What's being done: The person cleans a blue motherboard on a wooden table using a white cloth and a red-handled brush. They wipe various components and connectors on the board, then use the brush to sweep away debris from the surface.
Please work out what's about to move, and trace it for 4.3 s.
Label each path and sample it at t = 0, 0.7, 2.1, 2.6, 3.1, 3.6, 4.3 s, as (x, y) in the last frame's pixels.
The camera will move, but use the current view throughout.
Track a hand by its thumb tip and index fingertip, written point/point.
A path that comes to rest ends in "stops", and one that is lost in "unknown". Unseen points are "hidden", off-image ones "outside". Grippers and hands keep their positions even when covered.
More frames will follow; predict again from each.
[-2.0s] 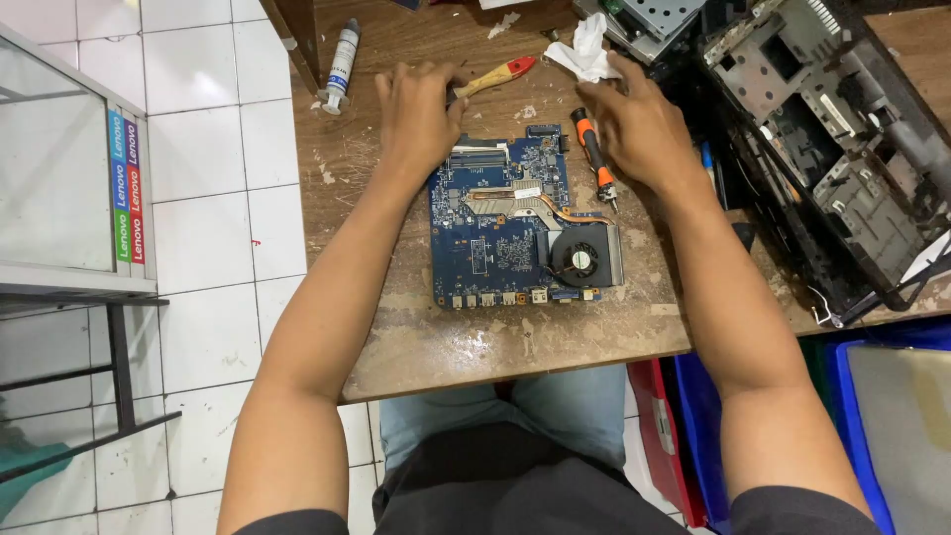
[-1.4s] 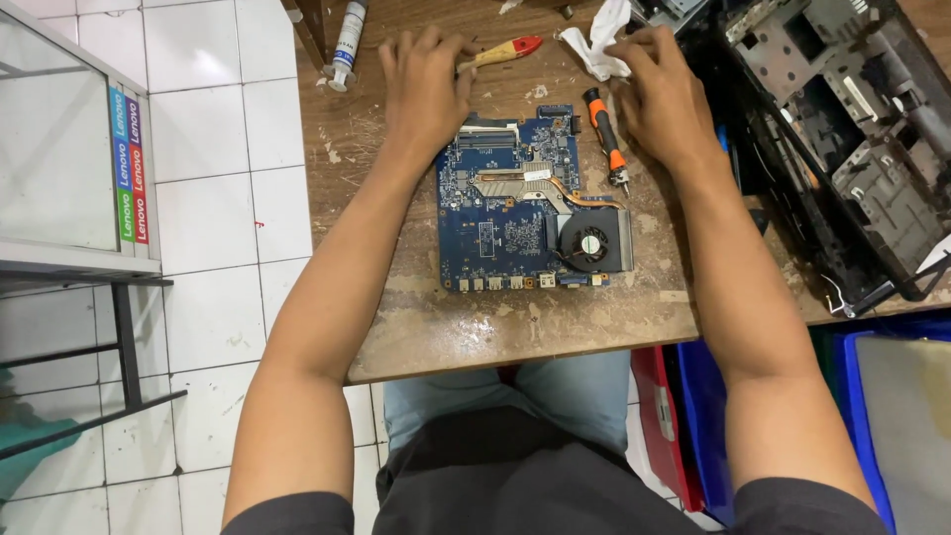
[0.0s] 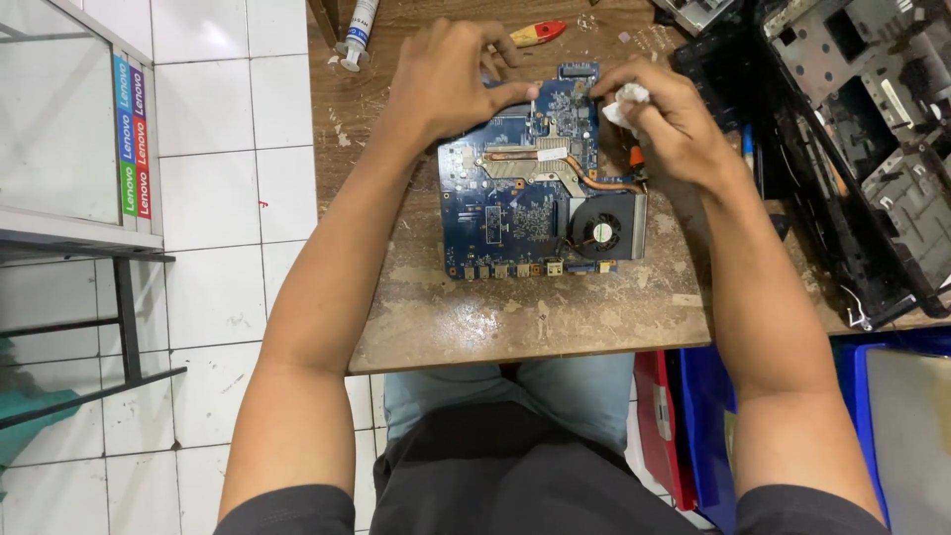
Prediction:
blue laptop motherboard: (532, 186) (521, 171) (540, 160) stops
white cloth: (624, 104) (603, 118) (549, 120) (552, 122) (544, 129) (534, 123) (568, 126)
left hand: (543, 97)/(513, 71) (494, 39)/(495, 39) (522, 77)/(513, 59) (524, 75)/(514, 57) (523, 73)/(506, 70) (523, 73)/(514, 63) (524, 73)/(522, 48)
right hand: (629, 104)/(598, 95) (586, 127)/(585, 99) (542, 126)/(543, 104) (538, 129)/(539, 107) (523, 129)/(522, 115) (513, 122)/(515, 104) (547, 123)/(550, 117)

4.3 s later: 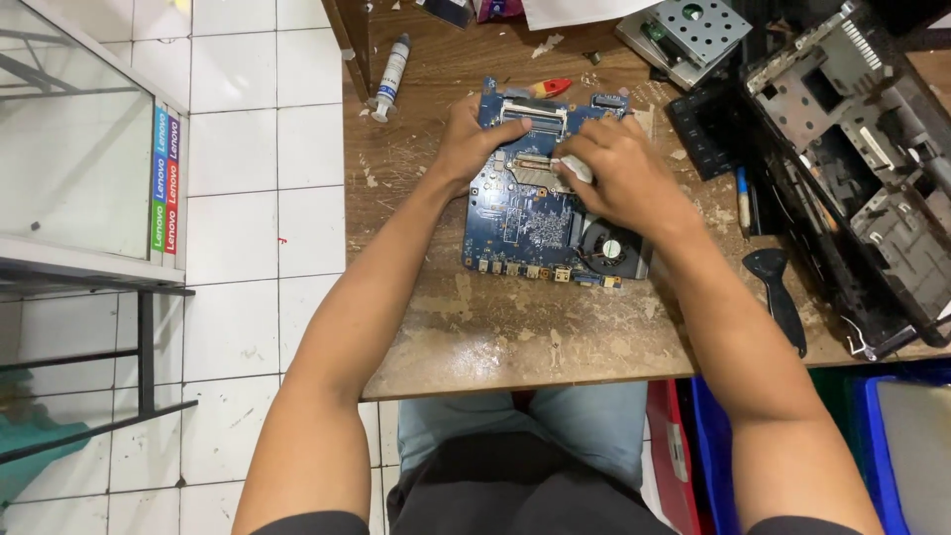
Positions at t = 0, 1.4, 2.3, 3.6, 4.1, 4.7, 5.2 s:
blue laptop motherboard: (550, 193) (547, 228) stops
white cloth: (574, 169) (650, 140) (652, 141) (617, 168) (621, 156) (638, 138) (635, 138)
black tape strip: (535, 103) (535, 103) (544, 160) (532, 155) (596, 143) (617, 136) (616, 135)
left hand: (533, 124)/(531, 103) (520, 160)/(505, 146) (499, 164)/(493, 151) (514, 131)/(518, 139) (543, 123)/(545, 128) (570, 125)/(572, 126) (565, 127)/(568, 129)
right hand: (554, 167)/(557, 162) (630, 140)/(627, 131) (620, 138)/(636, 129) (586, 179)/(586, 162) (584, 164)/(586, 142) (606, 142)/(607, 139) (601, 139)/(603, 130)

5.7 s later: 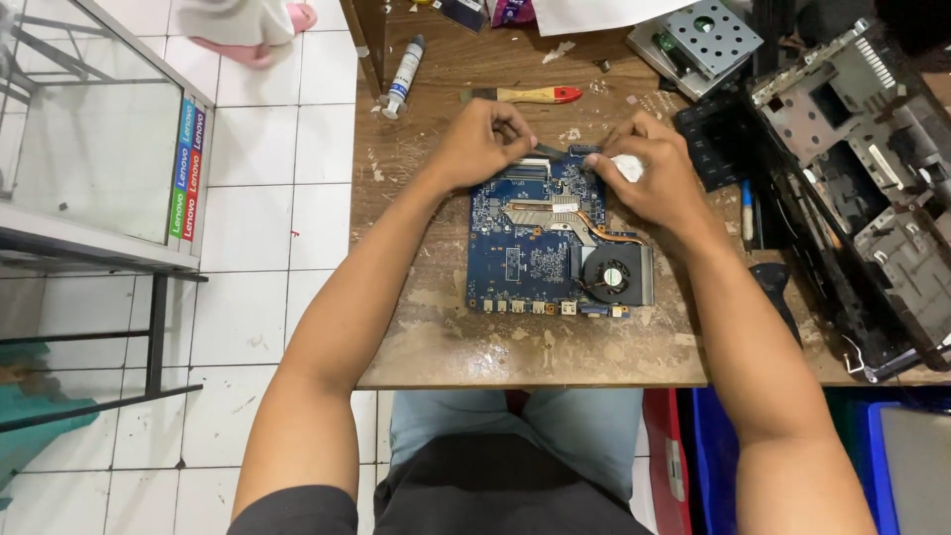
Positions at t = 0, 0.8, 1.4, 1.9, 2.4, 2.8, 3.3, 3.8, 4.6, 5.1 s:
white cloth: (627, 168) (615, 169) (614, 170) (586, 165) (580, 169) (579, 172) (584, 168) (582, 174) (582, 180) (595, 171)
black tape strip: (553, 152) (554, 156) (552, 156) (535, 155) (516, 145) (518, 146) (532, 156) stops
left hand: (534, 147)/(534, 148) (543, 147)/(546, 137) (534, 156)/(548, 148) (521, 155)/(530, 154) (500, 142)/(505, 142) (501, 147)/(510, 145) (519, 159)/(526, 161) (513, 154)/(522, 160) (517, 161)/(524, 154) (517, 164)/(519, 142)
right hand: (590, 162)/(600, 165) (570, 170)/(571, 159) (574, 163)/(574, 165) (552, 158)/(553, 156) (546, 160)/(537, 143) (546, 166)/(538, 150) (549, 160)/(542, 152) (562, 163)/(541, 157) (563, 169)/(543, 167) (568, 162)/(535, 149)

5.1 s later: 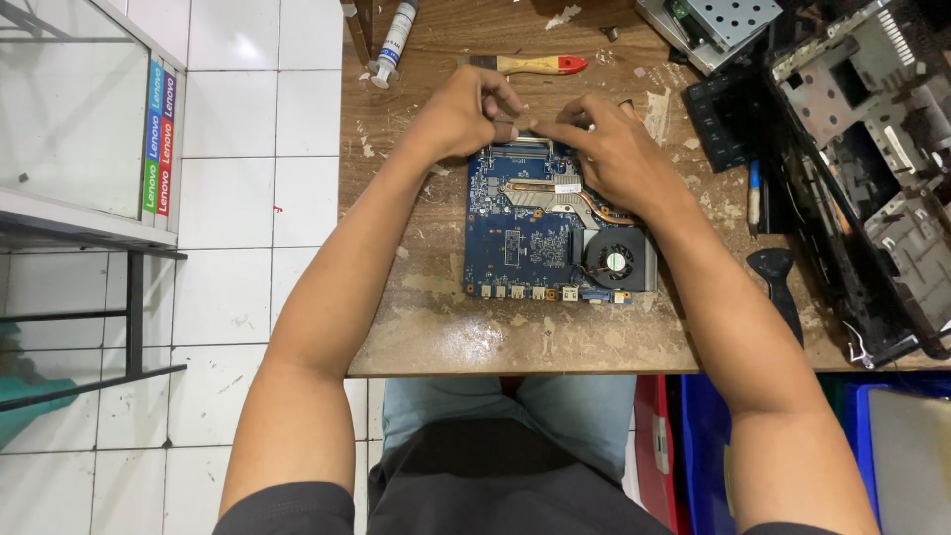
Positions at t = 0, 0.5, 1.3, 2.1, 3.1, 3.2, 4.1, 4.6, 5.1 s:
white cloth: (603, 150) (621, 139) (607, 192) (613, 196) (642, 203) (642, 204) (640, 209) (600, 173) (593, 181)
left hand: (519, 141)/(521, 117) (513, 142)/(522, 118) (561, 176)/(560, 163) (563, 174)/(562, 161) (563, 175)/(563, 161) (564, 175)/(562, 162) (565, 181)/(565, 166) (566, 182)/(566, 170) (566, 181)/(569, 173)
right hand: (573, 140)/(538, 125) (607, 148)/(591, 113) (595, 197)/(583, 194) (606, 202)/(592, 207) (628, 229)/(621, 226) (627, 232)/(623, 227) (628, 235)/(622, 235) (584, 188)/(578, 176) (578, 191)/(568, 183)

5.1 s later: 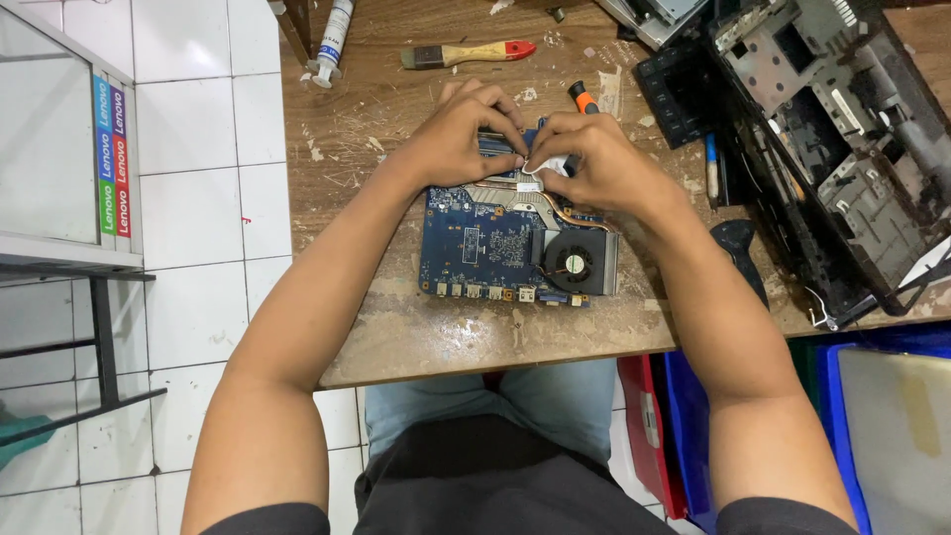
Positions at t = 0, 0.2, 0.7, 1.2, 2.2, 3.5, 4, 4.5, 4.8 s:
white cloth: (550, 166) (551, 166) (553, 198) (550, 192) (511, 192) (509, 187) (522, 175) (520, 184) (511, 188)
left hand: (524, 169)/(527, 159) (525, 169)/(524, 160) (525, 170)/(522, 160) (525, 169)/(520, 159) (519, 172)/(521, 152) (525, 166)/(524, 152) (490, 136)/(483, 130) stops
right hand: (536, 177)/(525, 170) (538, 177)/(527, 172) (546, 212)/(532, 217) (539, 206)/(525, 204) (496, 203)/(488, 196) (497, 197)/(495, 189) (505, 180)/(504, 178) (503, 188)/(499, 190) (490, 191)/(485, 194)

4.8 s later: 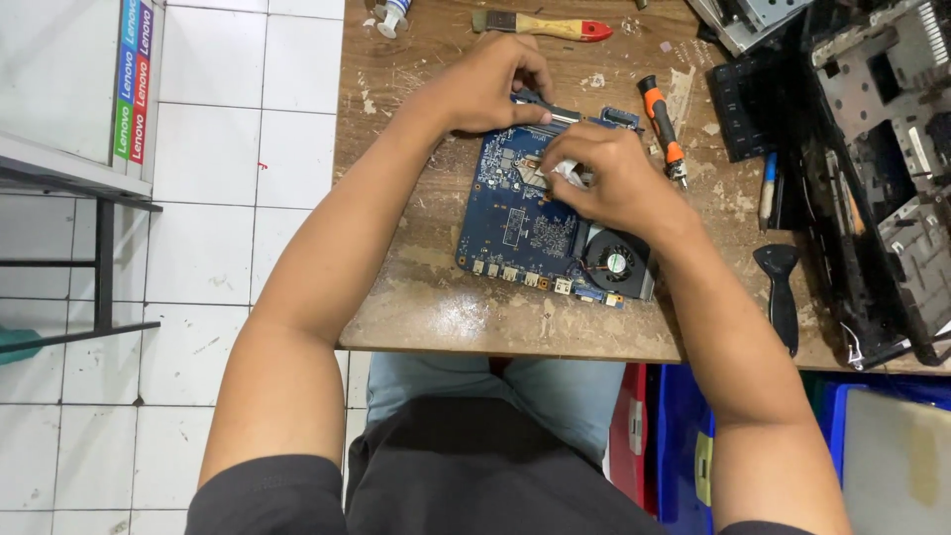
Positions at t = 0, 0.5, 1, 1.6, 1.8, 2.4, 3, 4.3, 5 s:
white cloth: (569, 174) (555, 174) (551, 180) (543, 176) (541, 164) (547, 173) (588, 161) (570, 184) (607, 170)
right hand: (546, 174)/(541, 176) (537, 175)/(532, 177) (533, 186)/(525, 186) (520, 182)/(518, 179) (522, 171)/(521, 166) (525, 178)/(521, 177) (565, 164)/(558, 161) (548, 192)/(541, 187) (587, 178)/(576, 175)

